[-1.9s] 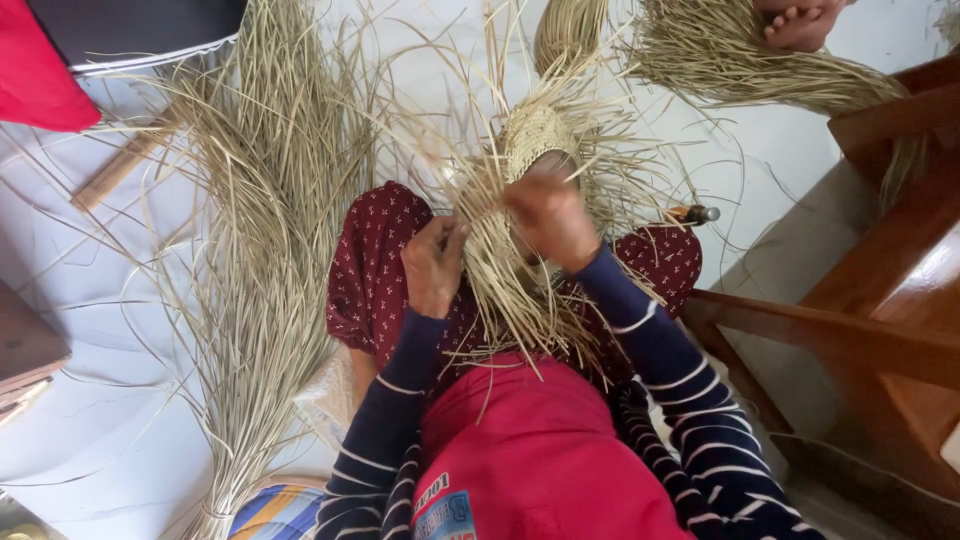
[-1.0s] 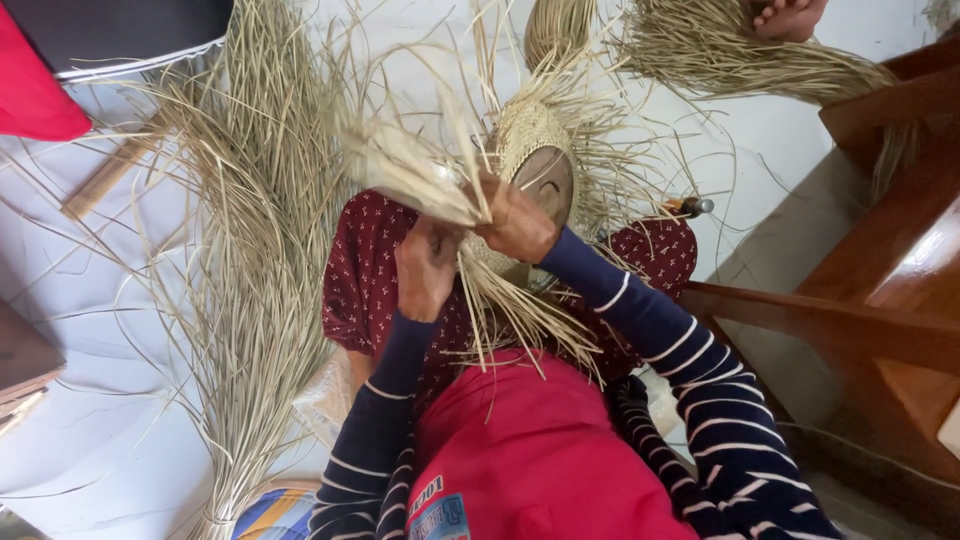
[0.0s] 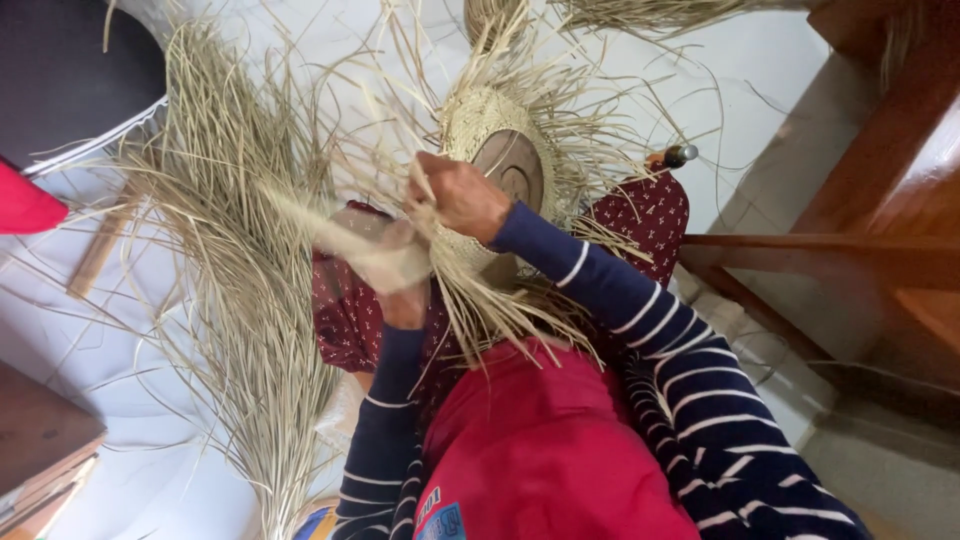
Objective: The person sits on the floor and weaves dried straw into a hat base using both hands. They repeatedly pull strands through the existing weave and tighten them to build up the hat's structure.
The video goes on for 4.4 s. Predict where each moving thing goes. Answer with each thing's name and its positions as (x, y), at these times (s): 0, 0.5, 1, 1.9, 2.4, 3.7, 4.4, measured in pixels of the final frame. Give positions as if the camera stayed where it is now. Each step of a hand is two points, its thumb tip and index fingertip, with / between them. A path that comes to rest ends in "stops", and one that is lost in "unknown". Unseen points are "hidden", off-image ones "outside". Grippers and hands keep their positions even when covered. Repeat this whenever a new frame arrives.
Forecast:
left hand: (417, 204)/(303, 212) (422, 227)/(421, 229) (429, 216)/(427, 220) (436, 213)/(436, 211) (433, 205)/(440, 200) (442, 209)/(441, 210) (448, 200)/(448, 197)
right hand: (420, 191)/(427, 199) (414, 207)/(418, 208) (441, 241)/(445, 228) (422, 216)/(426, 209) (439, 211)/(435, 187) (432, 178)/(436, 172) (451, 190)/(457, 185)

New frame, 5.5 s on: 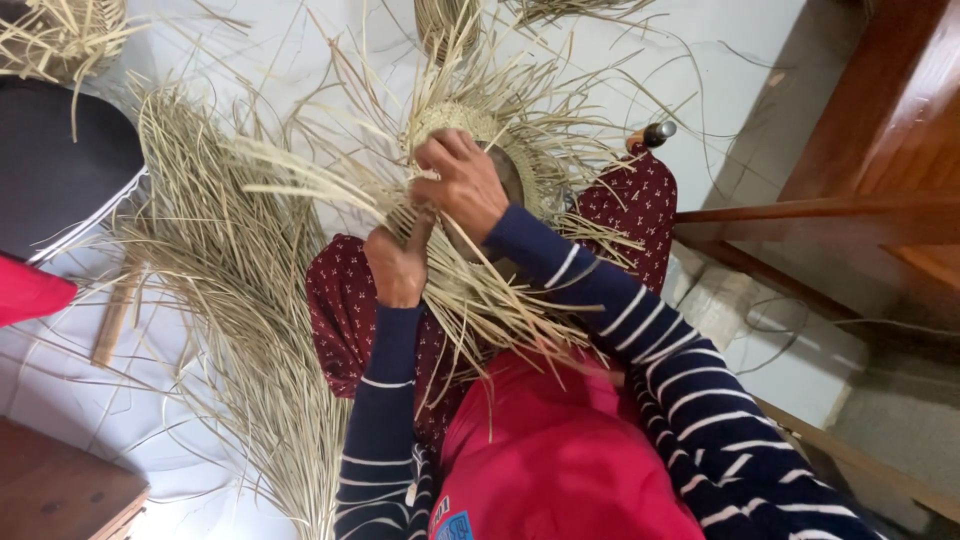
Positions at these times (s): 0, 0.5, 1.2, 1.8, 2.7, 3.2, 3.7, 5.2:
partly woven straw hat on a wooden mold: (471, 174) (472, 175) (473, 188) (455, 200) (455, 200) (455, 200) (455, 189) (468, 180)
left hand: (439, 208)/(423, 246) (439, 211)/(387, 223) (434, 212)/(413, 231) (536, 309)/(543, 301) (472, 314)/(485, 304) (256, 272)/(255, 275) (419, 291)/(417, 283) (408, 253)/(408, 256)
right hand: (403, 191)/(423, 195) (431, 248)/(456, 233) (599, 381)/(584, 389) (545, 298)/(554, 311) (478, 316)/(480, 347) (893, 64)/(886, 83) (428, 262)/(405, 257) (461, 257)/(459, 254)

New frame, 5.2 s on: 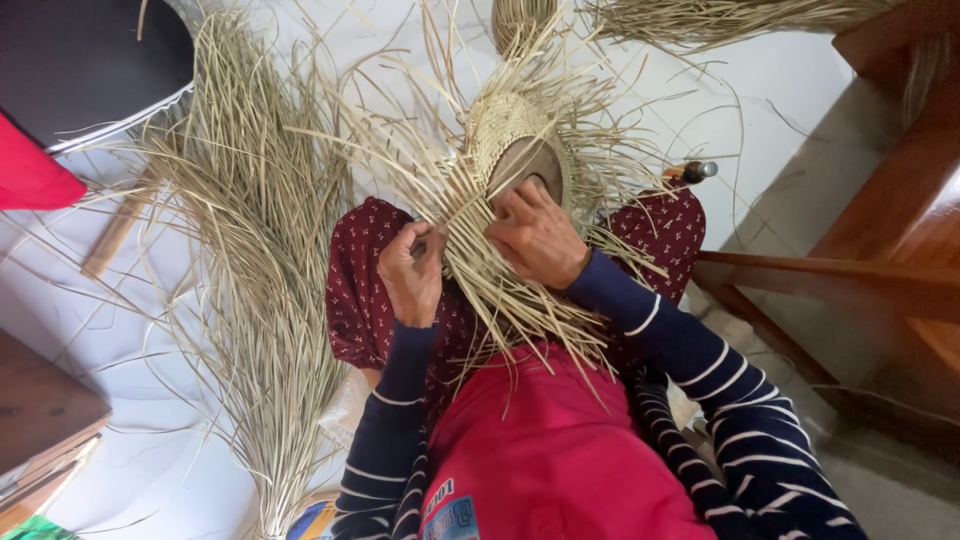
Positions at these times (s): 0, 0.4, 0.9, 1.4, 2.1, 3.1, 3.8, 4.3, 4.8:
left hand: (440, 227)/(439, 230) (440, 227)/(442, 235) (440, 226)/(442, 233) (439, 231)/(438, 226) (440, 228)/(434, 224) (442, 224)/(440, 225) (444, 215)/(444, 227) (450, 213)/(450, 219) (458, 212)/(449, 226)
right hand: (491, 242)/(490, 238) (490, 248)/(479, 238) (469, 213)/(480, 218) (486, 243)/(472, 226) (448, 240)/(443, 229) (447, 203)/(433, 191) (455, 218)/(459, 214) (454, 216)/(464, 207) (445, 201)/(460, 193)

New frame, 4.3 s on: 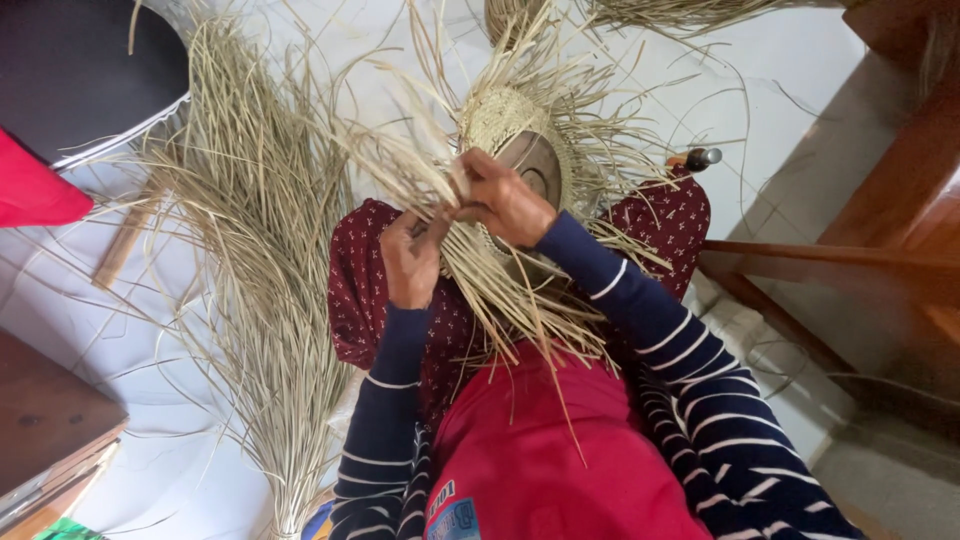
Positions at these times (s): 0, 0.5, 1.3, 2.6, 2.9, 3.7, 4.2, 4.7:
partly woven straw hat on a wooden mold: (514, 162) (513, 164) (511, 163) (512, 182) (512, 178) (506, 188) stops
left hand: (447, 211)/(448, 218) (455, 210)/(447, 225) (442, 208)/(440, 220) (456, 222)/(449, 236) (450, 220)/(443, 213) (543, 296)/(547, 293) (573, 268)/(582, 221) (467, 280)/(481, 278)
right hand: (450, 215)/(460, 205) (441, 200)/(456, 191) (460, 199)/(476, 191) (543, 301)/(534, 298) (608, 357)/(590, 365) (550, 291)/(564, 295) (589, 291)/(583, 287) outside

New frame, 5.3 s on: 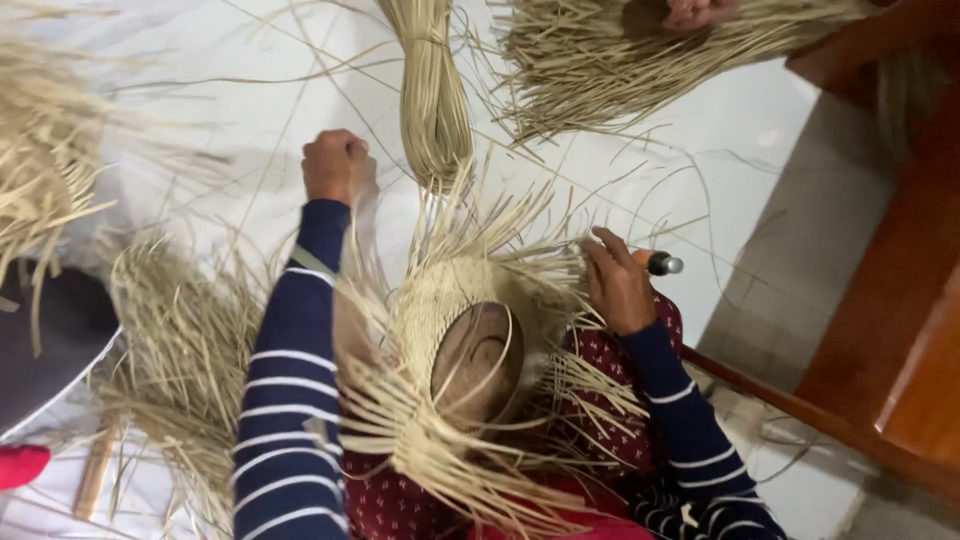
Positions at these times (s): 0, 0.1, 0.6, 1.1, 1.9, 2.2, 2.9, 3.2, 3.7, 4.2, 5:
partly woven straw hat on a wooden mold: (466, 348) (466, 348) (466, 348) (466, 348) (466, 348) (466, 348) (466, 348) (455, 324) (462, 311) (468, 318) (468, 320)
single long straw strand: (351, 138) (373, 138) (350, 174) (327, 404) outside outside (484, 484) (489, 494) (426, 446) hidden hidden
left hand: (365, 141)/(364, 145) (383, 139)/(371, 150) (354, 162)/(356, 150) (302, 421)/(294, 465) outside outside (397, 496)/(398, 491) (384, 501)/(383, 494) (323, 521)/(330, 511) (392, 488)/(378, 470) (393, 457)/(392, 448)
right hand: (590, 257)/(583, 245) (593, 252)/(587, 240) (629, 227)/(624, 210) (373, 403)/(385, 393) outside outside (499, 392)/(496, 393) (430, 452)/(444, 444) (419, 437)/(428, 431) (407, 435)/(405, 434) (404, 461)/(395, 457)

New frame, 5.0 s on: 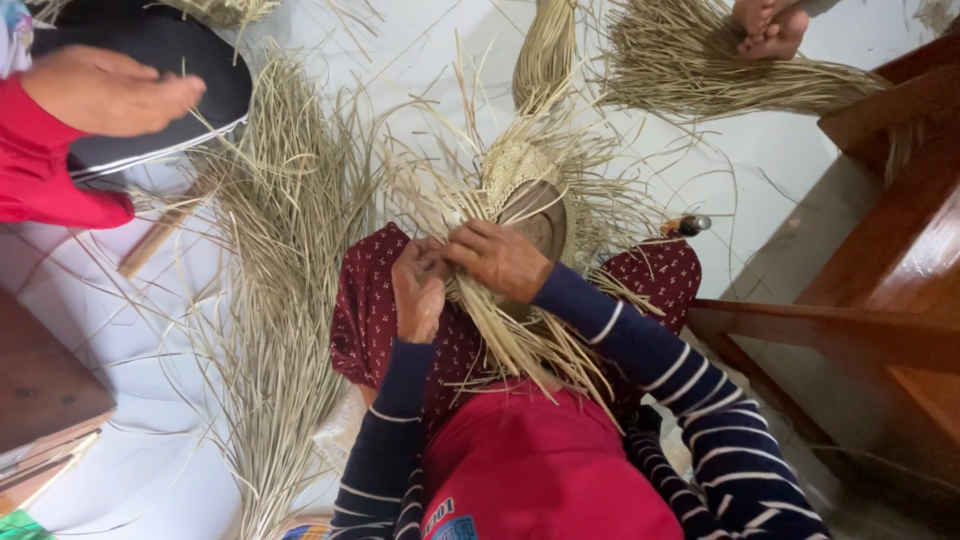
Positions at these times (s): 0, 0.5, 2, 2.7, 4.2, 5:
partly woven straw hat on a wooden mold: (525, 207) (526, 205) (531, 211) (533, 224) (538, 222) (532, 213)
left hand: (449, 253)/(449, 247) (451, 248)/(445, 242) (453, 247)/(451, 252) (457, 244)/(453, 260) (463, 301)/(482, 297) (487, 221)/(465, 246)
right hand: (458, 259)/(452, 252) (457, 256)/(457, 257) (470, 243)/(478, 234) (485, 298)/(488, 300) (660, 129)/(661, 141) (483, 297)/(482, 253)

